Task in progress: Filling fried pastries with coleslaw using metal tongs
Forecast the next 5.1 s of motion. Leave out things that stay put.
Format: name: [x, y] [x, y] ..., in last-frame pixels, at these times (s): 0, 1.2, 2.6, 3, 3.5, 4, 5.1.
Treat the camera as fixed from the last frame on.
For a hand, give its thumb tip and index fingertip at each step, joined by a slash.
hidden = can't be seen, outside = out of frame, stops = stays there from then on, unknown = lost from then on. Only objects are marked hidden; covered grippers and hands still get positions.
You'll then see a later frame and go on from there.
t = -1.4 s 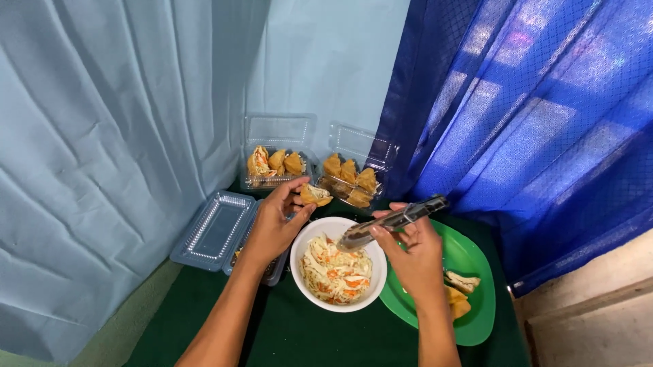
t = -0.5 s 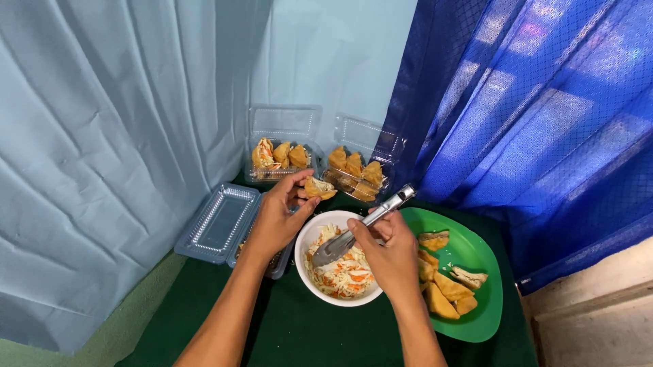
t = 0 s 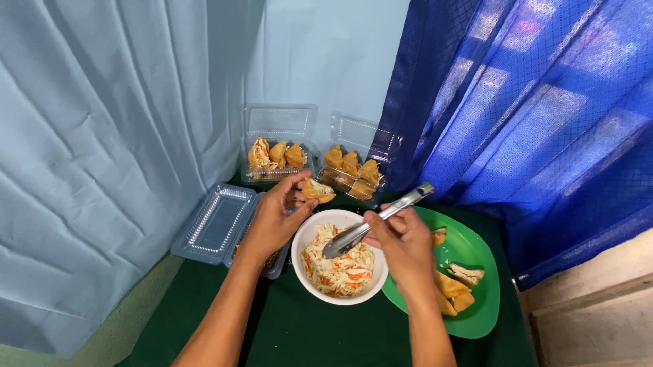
metal tongs: [377, 220] [423, 212] [395, 215] [358, 227] [394, 214] [418, 211] [396, 222]
split fried pastry: [317, 191] [335, 217] [321, 196] [321, 195] [323, 197] [336, 214] [323, 198]
left hand: [317, 204]/[311, 173] [329, 233]/[338, 200] [317, 210]/[314, 183] [320, 209]/[313, 184] [321, 210]/[316, 185] [333, 230]/[338, 199] [321, 214]/[318, 185]
right hand: [368, 214]/[380, 208] [408, 214]/[430, 195] [381, 216]/[401, 199] [338, 236]/[354, 211] [383, 215]/[398, 198] [403, 214]/[427, 195] [378, 221]/[400, 202]

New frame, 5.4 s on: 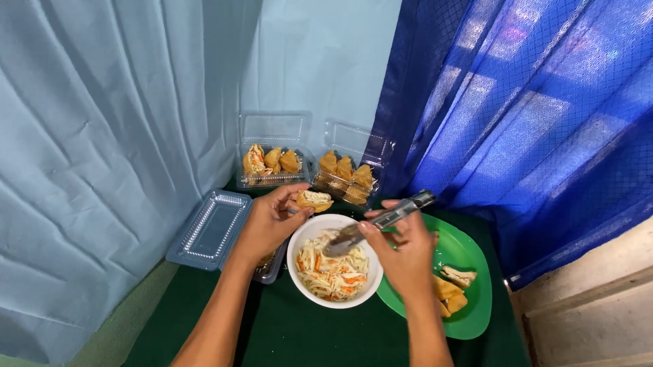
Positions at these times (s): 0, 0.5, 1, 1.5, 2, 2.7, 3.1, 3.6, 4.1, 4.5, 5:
metal tongs: [379, 223] [384, 223] [397, 221] [395, 221] [433, 212] [409, 214] [394, 224] [371, 232] [391, 224] [394, 221] [402, 216]
split fried pastry: [314, 201] [313, 202] [315, 204] [316, 204] [327, 212] [332, 218] [319, 204] stops
left hand: [312, 216]/[309, 188] [312, 217]/[307, 190] [313, 218]/[308, 191] [314, 218]/[310, 191] [319, 229]/[324, 200] [328, 235]/[331, 204] [312, 219]/[313, 191] [314, 220]/[314, 192] [316, 221]/[315, 193] stops
right hand: [360, 225]/[382, 202] [364, 230]/[385, 206] [379, 221]/[403, 205] [376, 226]/[394, 204] [425, 212]/[448, 198] [397, 217]/[420, 201] [384, 228]/[400, 204] [360, 239]/[368, 215] [379, 226]/[393, 207] [383, 223]/[398, 203] [392, 215]/[411, 198]

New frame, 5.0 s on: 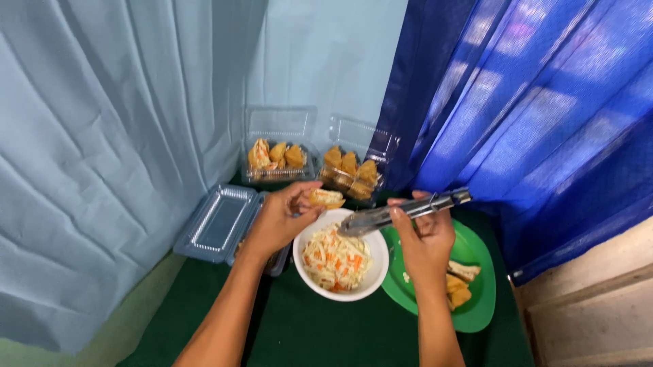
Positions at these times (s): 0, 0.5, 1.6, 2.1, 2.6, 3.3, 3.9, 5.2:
metal tongs: [404, 212] [446, 189] [430, 217] [412, 214] [442, 220] [406, 222] [428, 216] [422, 209]
split fried pastry: [325, 200] [341, 157] [332, 212] [334, 218] [328, 208] [326, 209] [328, 214] [331, 212]
left hand: [323, 215]/[321, 187] [331, 179]/[330, 144] [330, 228]/[330, 198] [331, 235]/[335, 205] [321, 225]/[323, 194] [322, 223]/[320, 194] [322, 229]/[324, 199] [324, 228]/[327, 199]
right hand: [395, 211]/[413, 194] [433, 186]/[460, 173] [421, 214]/[447, 206] [402, 214]/[428, 198] [436, 213]/[461, 204] [391, 216]/[415, 206] [427, 205]/[446, 199] [414, 207]/[439, 197]

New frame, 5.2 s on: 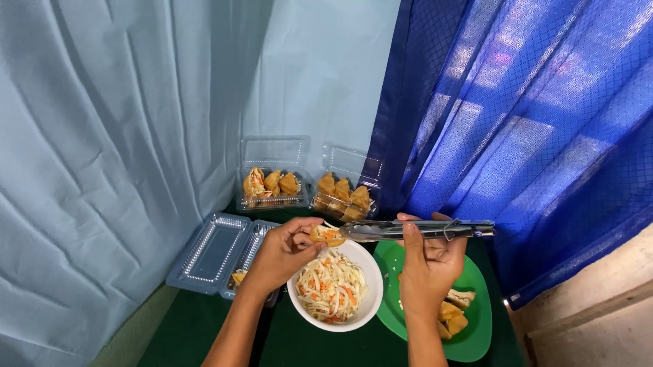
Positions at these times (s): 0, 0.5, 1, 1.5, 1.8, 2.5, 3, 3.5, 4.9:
metal tongs: [416, 230] [414, 227] [404, 226] [407, 236] [399, 242] [384, 244] [378, 245] [382, 247] [380, 203]
split fried pastry: [328, 236] [328, 238] [330, 240] [317, 226] [318, 228] stops
left hand: [321, 252]/[323, 223] [323, 254]/[325, 224] [323, 257]/[326, 225] [316, 241]/[309, 213] [316, 243]/[310, 215] stops
right hand: [408, 228]/[432, 218] [412, 223]/[434, 212] [409, 221]/[424, 212] [400, 225]/[425, 216] [383, 242]/[403, 220] [370, 244]/[386, 223] [363, 246]/[379, 224] [368, 247]/[386, 225] [378, 194]/[397, 186]

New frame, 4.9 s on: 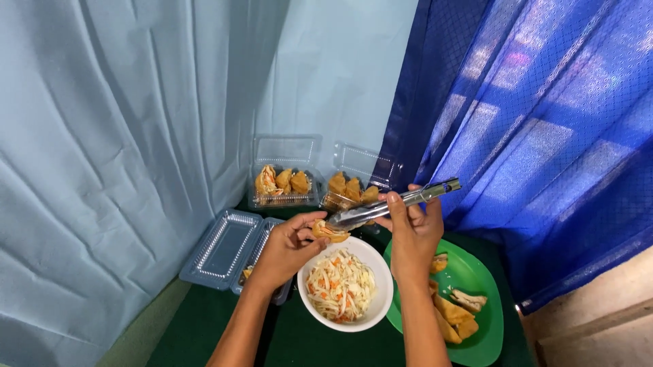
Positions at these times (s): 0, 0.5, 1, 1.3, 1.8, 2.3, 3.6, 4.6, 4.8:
metal tongs: [393, 204] [406, 210] [392, 214] [392, 216] [382, 230] [398, 227] [392, 226] [387, 228] [389, 243]
split fried pastry: [330, 231] [331, 231] [332, 234] [330, 237] [320, 222] stops
left hand: [329, 248]/[325, 218] [331, 245]/[327, 214] [330, 245]/[327, 218] [331, 245]/[329, 220] [322, 231]/[312, 202] [325, 231]/[315, 201] [325, 231]/[316, 200] [319, 228]/[309, 198] [320, 229]/[310, 200]
right hand: [391, 195]/[411, 187] [412, 200]/[431, 196] [399, 203]/[413, 203] [397, 203]/[412, 203] [367, 231]/[389, 203] [381, 229]/[403, 206] [375, 229]/[397, 205] [365, 233]/[387, 207] [377, 239]/[396, 215]

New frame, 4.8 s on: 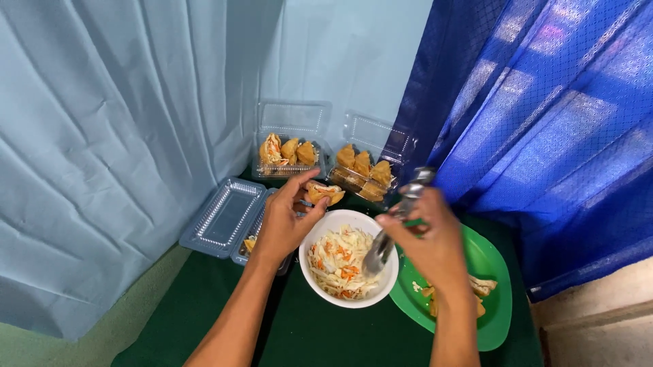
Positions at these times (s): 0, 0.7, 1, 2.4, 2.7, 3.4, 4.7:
metal tongs: [398, 221] [421, 205] [393, 221] [444, 207] [436, 207] [421, 215] [429, 205]
split fried pastry: [323, 194] [323, 192] [322, 192] [337, 209] [345, 215] [328, 197] [347, 216]
left hand: [326, 203]/[317, 172] [324, 201]/[314, 168] [325, 202]/[314, 168] [335, 223]/[332, 177] [340, 228]/[338, 181] [325, 210]/[314, 167] [344, 230]/[341, 180]
right hand: [385, 217]/[408, 192] [412, 200]/[440, 186] [381, 215]/[406, 191] [463, 198]/[482, 195] [451, 199]/[475, 195] [421, 202]/[447, 195] [441, 197]/[466, 194]

